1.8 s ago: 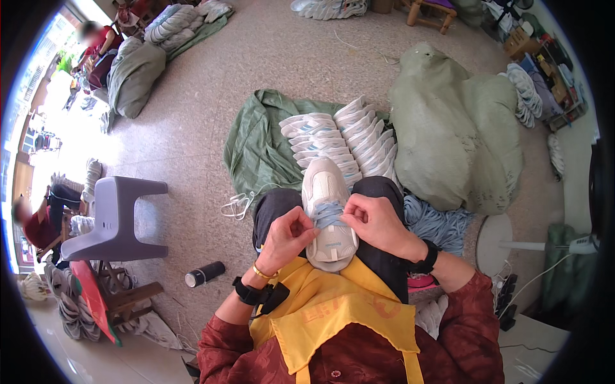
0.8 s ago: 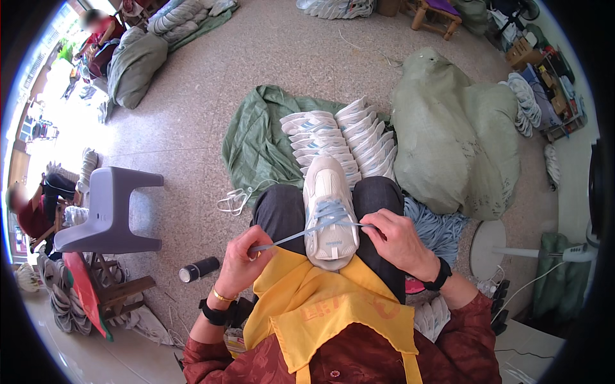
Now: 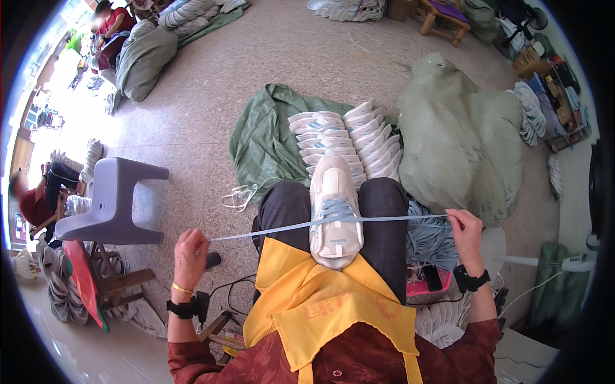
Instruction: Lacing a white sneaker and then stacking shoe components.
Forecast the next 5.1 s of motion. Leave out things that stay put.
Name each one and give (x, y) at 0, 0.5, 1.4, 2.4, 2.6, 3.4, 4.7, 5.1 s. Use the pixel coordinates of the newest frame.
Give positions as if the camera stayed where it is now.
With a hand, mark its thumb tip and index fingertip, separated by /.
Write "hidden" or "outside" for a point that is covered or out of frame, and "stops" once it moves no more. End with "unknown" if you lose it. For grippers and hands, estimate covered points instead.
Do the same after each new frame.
left hand: (205, 244)/(202, 243) (138, 244)/(135, 245) (119, 188)/(119, 189) (303, 228)/(299, 228) (303, 226)/(299, 226) (312, 218)/(306, 218) (325, 231)/(312, 223) (321, 232)/(314, 221)
right hand: (452, 217)/(450, 211) (482, 218)/(479, 213) (471, 185)/(465, 185) (362, 212)/(358, 206) (360, 211)/(356, 208) (359, 213)/(361, 210) (358, 222)/(359, 217) (352, 229)/(347, 218)

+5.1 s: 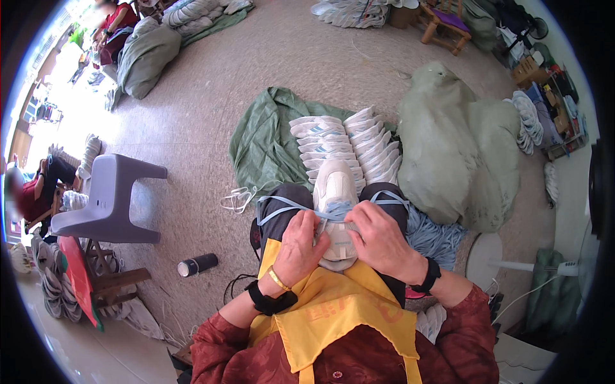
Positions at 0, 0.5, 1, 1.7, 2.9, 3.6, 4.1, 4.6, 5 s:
white sneaker: (336, 213) (336, 213) (334, 203) (342, 200) (337, 213) stops
light blue shoelace: (336, 211) (336, 211) (326, 209) (352, 221) (338, 217) stops
left hand: (323, 235)/(316, 224) (318, 233)/(317, 224) (316, 231)/(315, 223) (349, 229)/(354, 219) (309, 224)/(309, 218) (322, 234)/(314, 231) (324, 239)/(315, 239) (304, 260)/(297, 259) (306, 263)/(298, 261)
right hand: (354, 231)/(349, 221) (360, 227)/(359, 220) (329, 226)/(331, 222) (369, 211)/(368, 215) (377, 234)/(380, 229) (356, 229)/(360, 220) (364, 222)/(369, 223) (354, 218)/(357, 217) (355, 217)/(359, 212)

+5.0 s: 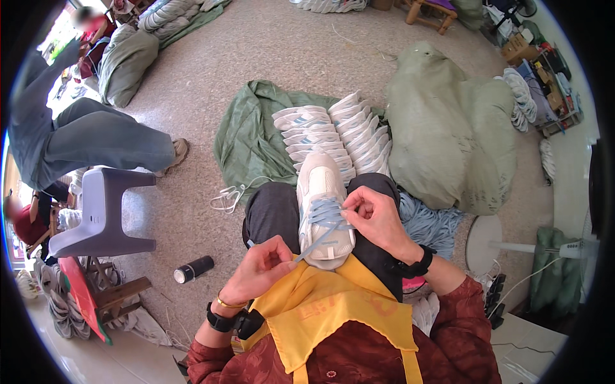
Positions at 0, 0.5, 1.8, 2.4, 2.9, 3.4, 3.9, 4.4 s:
left hand: (295, 265)/(287, 263) (274, 266)/(267, 263) (346, 252)/(344, 244) (278, 217)/(268, 215) (245, 207)/(236, 212) (324, 255)/(327, 247) (314, 237)/(308, 236) (320, 230)/(317, 226)
right hand: (345, 212)/(348, 207) (353, 226)/(359, 225) (359, 258)/(352, 258) (422, 257)/(416, 257) (382, 256)/(377, 254) (336, 252)/(339, 244) (337, 256)/(337, 251) (339, 253)/(337, 249)

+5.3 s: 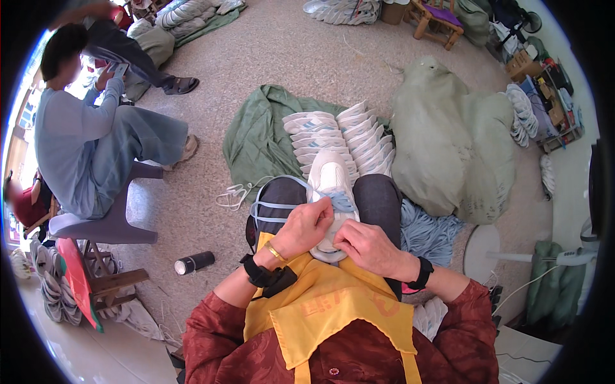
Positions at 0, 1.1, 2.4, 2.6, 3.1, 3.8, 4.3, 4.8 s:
left hand: (326, 218)/(325, 216) (314, 218)/(310, 212) (317, 202)/(320, 195) (312, 219)/(314, 212) (308, 220)/(304, 219) (292, 229)/(289, 229) (312, 228)/(310, 227) (334, 232)/(327, 228)
right hand: (339, 244)/(344, 241) (382, 212)/(386, 211) (453, 207)/(449, 207) (390, 210)/(386, 205) (373, 224)/(373, 220) (353, 216)/(356, 219) (437, 186)/(433, 213) (341, 234)/(337, 223)

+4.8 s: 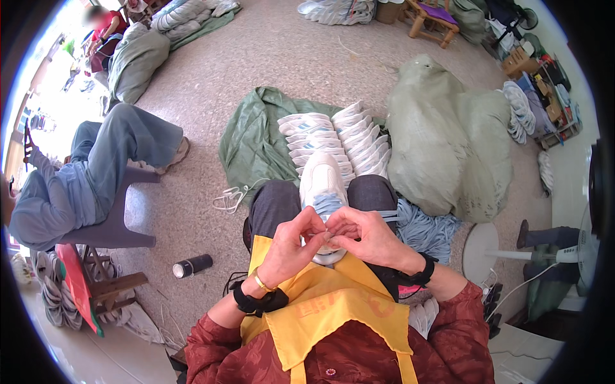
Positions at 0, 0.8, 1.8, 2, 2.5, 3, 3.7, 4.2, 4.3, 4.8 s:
left hand: (327, 235)/(320, 231) (318, 226)/(316, 222) (320, 227)/(315, 221) (318, 224)/(315, 220) (318, 220)/(315, 216) (207, 233)/(206, 231) (275, 238)/(270, 224) (292, 226)/(287, 225) (285, 232)/(281, 232) (204, 246)/(201, 245)
right hand: (334, 236)/(330, 225) (344, 218)/(349, 218) (341, 220)/(346, 217) (340, 218)/(342, 215) (337, 215)/(339, 210) (347, 211)/(348, 207) (356, 222)/(353, 214) (362, 214)/(363, 210) (368, 214)/(370, 213) (446, 204)/(443, 199)

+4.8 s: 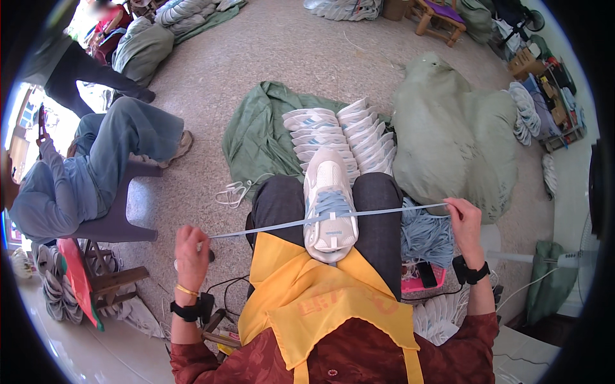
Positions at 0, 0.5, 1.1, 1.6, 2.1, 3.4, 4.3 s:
left hand: (207, 241)/(203, 240) (151, 242)/(147, 243) (160, 215)/(157, 215) (247, 236)/(243, 235) (297, 226)/(290, 226) (306, 218)/(299, 218) (309, 216)/(302, 216)
right hand: (452, 205)/(449, 200) (476, 207)/(472, 203) (443, 205)/(444, 215) (396, 216)/(390, 223) (359, 206)/(352, 204) (354, 212)/(355, 208) (357, 211)/(355, 206)

